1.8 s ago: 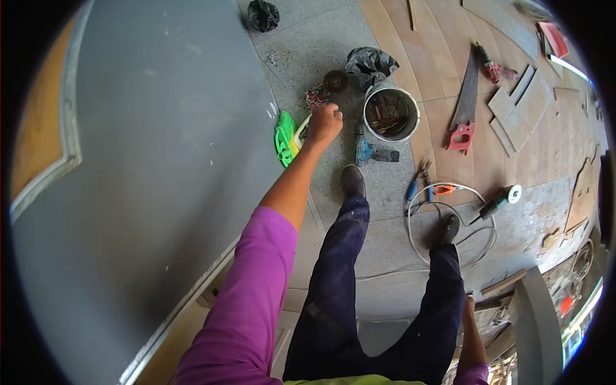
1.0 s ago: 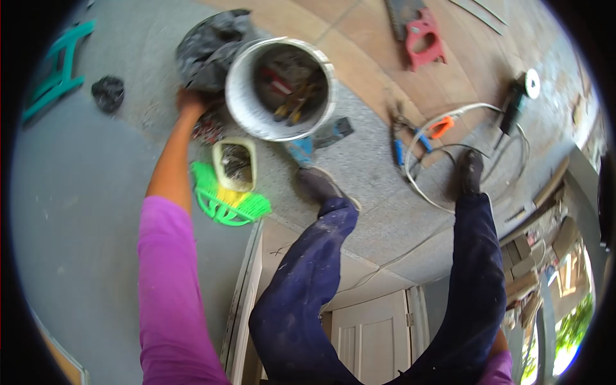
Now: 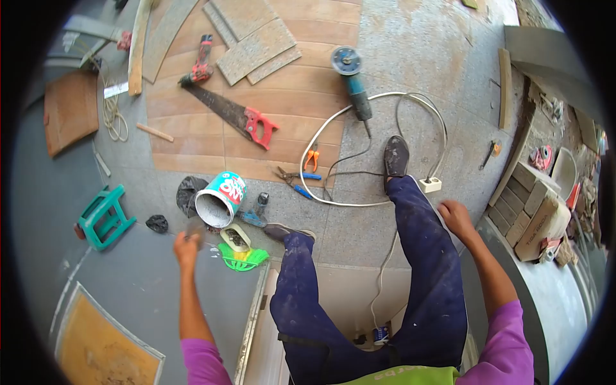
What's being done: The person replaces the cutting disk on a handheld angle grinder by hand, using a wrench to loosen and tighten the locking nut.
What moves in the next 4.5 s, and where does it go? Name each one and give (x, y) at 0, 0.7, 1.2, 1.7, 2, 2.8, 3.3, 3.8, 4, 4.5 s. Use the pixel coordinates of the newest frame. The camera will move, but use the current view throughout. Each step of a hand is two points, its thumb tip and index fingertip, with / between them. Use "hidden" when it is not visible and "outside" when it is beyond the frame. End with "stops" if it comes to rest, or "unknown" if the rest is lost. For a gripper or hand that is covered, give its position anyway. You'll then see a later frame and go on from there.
dark segmented cutting disk with gold center: (195, 231) (428, 174) (370, 54) (412, 7) (473, 6) (474, 21) stops
teal angle grinder: (357, 93) (357, 91) (341, 95) (420, 79) (467, 76) (456, 68) (457, 53) (462, 53) (469, 55) (475, 62)
silver and blue perforated cutting disk: (346, 61) (348, 60) (338, 75) (436, 43) (490, 54) (471, 49) (469, 39) (481, 43) (489, 44) (490, 55)
round metal locking nut: hidden (358, 54) (342, 68) (446, 34) (507, 50) (485, 48) (489, 46) (505, 51) (512, 54) (517, 71)
left hand: (195, 236)/(188, 233) (434, 174)/(421, 157) (369, 48)/(363, 50) outside/(408, 3) (474, 2)/(470, 5) (473, 20)/(472, 20) (462, 16)/(454, 12) (495, 35)/(499, 48) (504, 39)/(508, 53) (512, 56)/(514, 71)
right hand: (440, 206)/(440, 206) (378, 109)/(383, 110) (346, 87)/(362, 81) (433, 48)/(438, 58) (497, 51)/(493, 62) (476, 54)/(477, 63) (481, 56)/(479, 62) (498, 55)/(488, 50) (505, 59)/(494, 52) (521, 113)/(515, 117)

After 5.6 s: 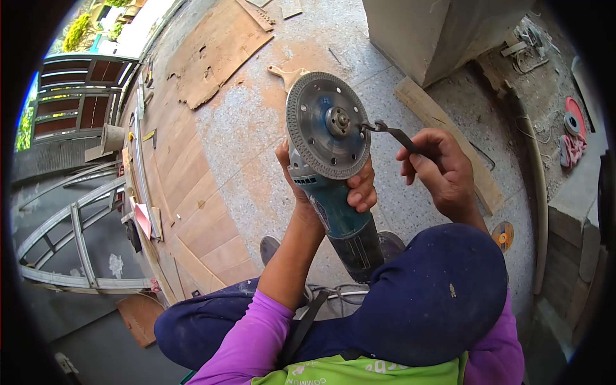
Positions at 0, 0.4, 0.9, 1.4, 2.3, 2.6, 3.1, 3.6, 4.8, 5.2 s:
teal angle grinder: (339, 210) (337, 212) (343, 223) (348, 242) (299, 192) (303, 171) (292, 156) (257, 189) (329, 255) (314, 283)
silver and blue perforated cutting disk: (329, 125) (321, 130) (338, 140) (369, 168) (301, 105) (293, 93) (306, 99) (228, 109) (288, 117) (237, 162)
metal pin wrench: (397, 136) (374, 136) (385, 141) (414, 161) (354, 97) (341, 102) (332, 109) (139, 121) (335, 94) (290, 146)
round metal locking nut: (338, 120) (330, 126) (350, 138) (384, 172) (315, 97) (299, 88) (263, 90) (208, 98) (293, 103) (245, 154)
left hand: (274, 143)/(358, 134) (272, 148)/(351, 135) (274, 152)/(374, 151) (305, 155)/(396, 184) (213, 143)/(328, 107) (208, 142)/(310, 97) (255, 162)/(295, 110) (164, 178)/(214, 105) (237, 160)/(328, 172) (247, 179)/(299, 207)
right hand: (417, 156)/(406, 139) (390, 153)/(382, 129) (397, 158)/(390, 138) (422, 184)/(440, 141) (385, 106)/(380, 153) (367, 103)/(378, 173) (351, 97)/(388, 187) (253, 53)/(388, 268) (335, 170)/(414, 174) (290, 221)/(388, 194)

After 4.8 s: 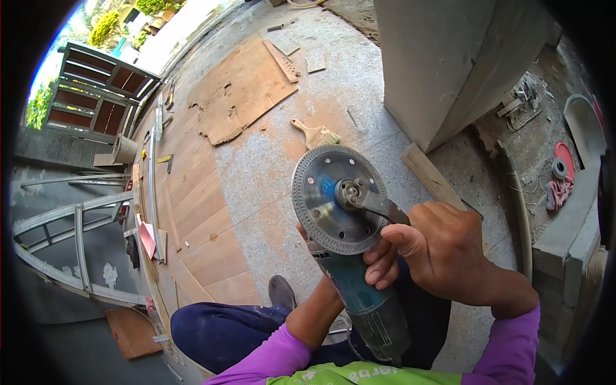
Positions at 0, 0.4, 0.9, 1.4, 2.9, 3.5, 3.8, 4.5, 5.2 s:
teal angle grinder: (361, 289) (351, 306) (359, 304) (353, 305) (341, 255) (372, 268) (371, 275) (380, 277) (375, 267)
silver and blue perforated cutting disk: (340, 199) (300, 225) (325, 204) (320, 208) (337, 185) (378, 209) (381, 224) (399, 228) (387, 212)
metal pin wrench: (384, 208) (354, 228) (382, 215) (365, 217) (415, 250) (420, 264) stops
round metal locking nut: (348, 194) (312, 223) (336, 197) (332, 202) (339, 183) (380, 208) (372, 222) (396, 227) (406, 220)
left hand: (296, 221)/(366, 240) (303, 236)/(345, 259) (322, 229)/(366, 248) (328, 231)/(354, 260) (323, 202)/(355, 204) (367, 218)/(400, 226) (371, 229)/(384, 254) (387, 233)/(403, 252) (375, 218)/(391, 235)
right hand: (375, 243)/(415, 243) (346, 269)/(399, 254) (369, 245)/(402, 254) (359, 243)/(399, 253) (412, 259)/(425, 261) (400, 210)/(396, 211) (407, 220)/(404, 223) (423, 212)/(415, 216) (405, 229)/(411, 215)

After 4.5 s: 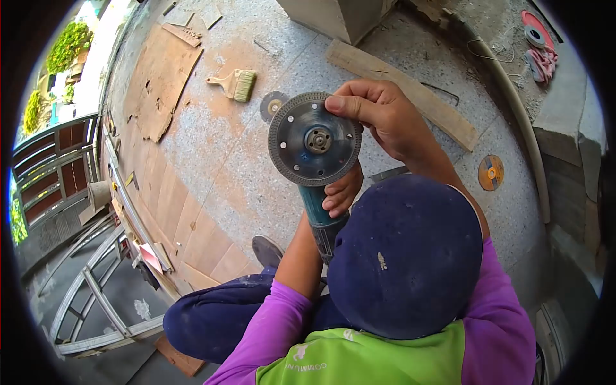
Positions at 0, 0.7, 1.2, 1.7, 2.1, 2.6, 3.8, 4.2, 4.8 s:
teal angle grinder: (321, 210) (323, 197) (324, 199) (325, 196) (323, 196) (324, 194) (329, 195) (325, 195) (323, 194)
silver and blue perforated cutting disk: (315, 140) (310, 126) (311, 125) (316, 124) (315, 124) (317, 121) stops
round metal locking nut: (319, 140) (324, 123) (323, 121) (330, 119) (326, 119) (329, 118) (340, 118) (350, 133) (362, 152)
left hand: (313, 150)/(339, 168) (303, 138)/(323, 151) (303, 135)/(324, 157) (299, 129)/(324, 161) (302, 132)/(328, 147) (294, 130)/(323, 157) (292, 134)/(338, 143) (290, 133)/(340, 141) (288, 140)/(334, 146)
right hand: (330, 104)/(327, 115) (317, 137)/(319, 115) (319, 137)/(324, 114) (316, 142)/(322, 113) (329, 130)/(318, 107) (317, 138)/(319, 108) (323, 136)/(319, 108) (341, 122)/(336, 115) (353, 94)/(349, 103)

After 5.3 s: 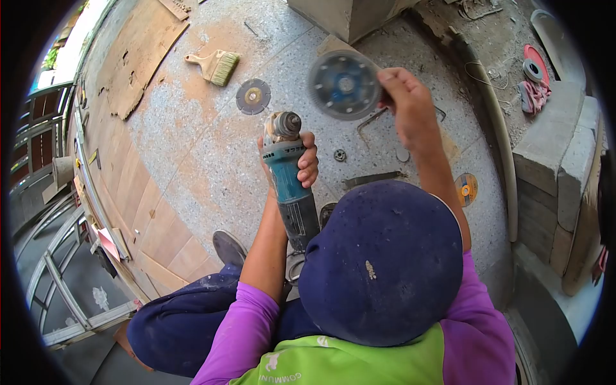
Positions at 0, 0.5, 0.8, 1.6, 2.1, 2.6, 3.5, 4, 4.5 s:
dark segmented cutting disk with gold center: (253, 96) (253, 96) (245, 99) (254, 96) (259, 81) (231, 138) (244, 159) (246, 154) (246, 151)
teal angle grinder: (291, 183) (248, 193) (237, 202) (240, 199) (245, 198) (261, 209) (267, 223) (267, 219) (267, 217)
silver and blue perforated cutting disk: (345, 85) (384, 98) (403, 105) stops
left hand: (255, 137)/(304, 141) (211, 158)/(247, 151) (220, 163)/(238, 160) (227, 165)/(248, 162) (229, 158)/(250, 155) (242, 155)/(274, 158) (252, 155)/(299, 152) (254, 155)/(298, 154) (253, 152)/(302, 150)
right hand: (381, 74)/(373, 83) (375, 81)/(379, 74) (254, 105)/(253, 86) (253, 96)/(253, 75) (277, 66)/(275, 67) (247, 113)/(247, 114) (259, 139)/(266, 133) (262, 136)/(275, 132) (262, 136)/(277, 133)

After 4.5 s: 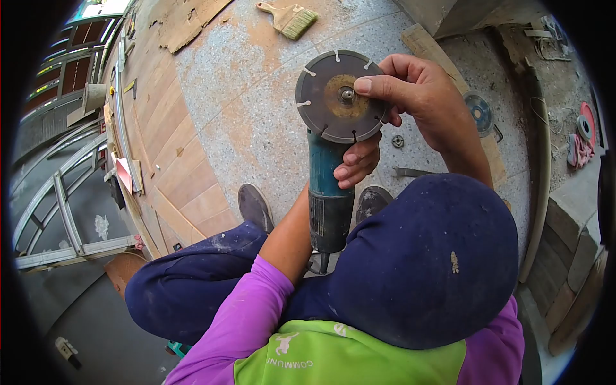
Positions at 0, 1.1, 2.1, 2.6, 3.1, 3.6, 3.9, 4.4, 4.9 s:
dark segmented cutting disk with gold center: (344, 96) (320, 77) (290, 57) (286, 62) (305, 66) (305, 77) (281, 74) (185, 117) (109, 145)
teal angle grinder: (330, 179) (322, 154) (325, 158) (324, 160) (330, 162) (325, 165) (304, 163) (233, 168) (177, 153)
round metal locking nut: (398, 141) (398, 141) (345, 51) (349, 53) hidden hidden hidden (226, 181) (226, 181)
left hand: (334, 105)/(390, 119) (328, 87)/(344, 97) (309, 72)/(348, 92) (307, 71)/(347, 99) (310, 76)/(368, 80) (317, 89)/(353, 106) (287, 89)/(320, 99) (209, 116)/(224, 121) (159, 129)/(160, 128)
right hand: (363, 88)/(371, 92) (405, 146)/(404, 134) (354, 59)/(328, 30) (338, 65)/(349, 42) (354, 59)/(338, 35) (430, 57)/(424, 55) (376, 118)/(374, 115) (298, 129)/(298, 126) (227, 153)/(229, 153)

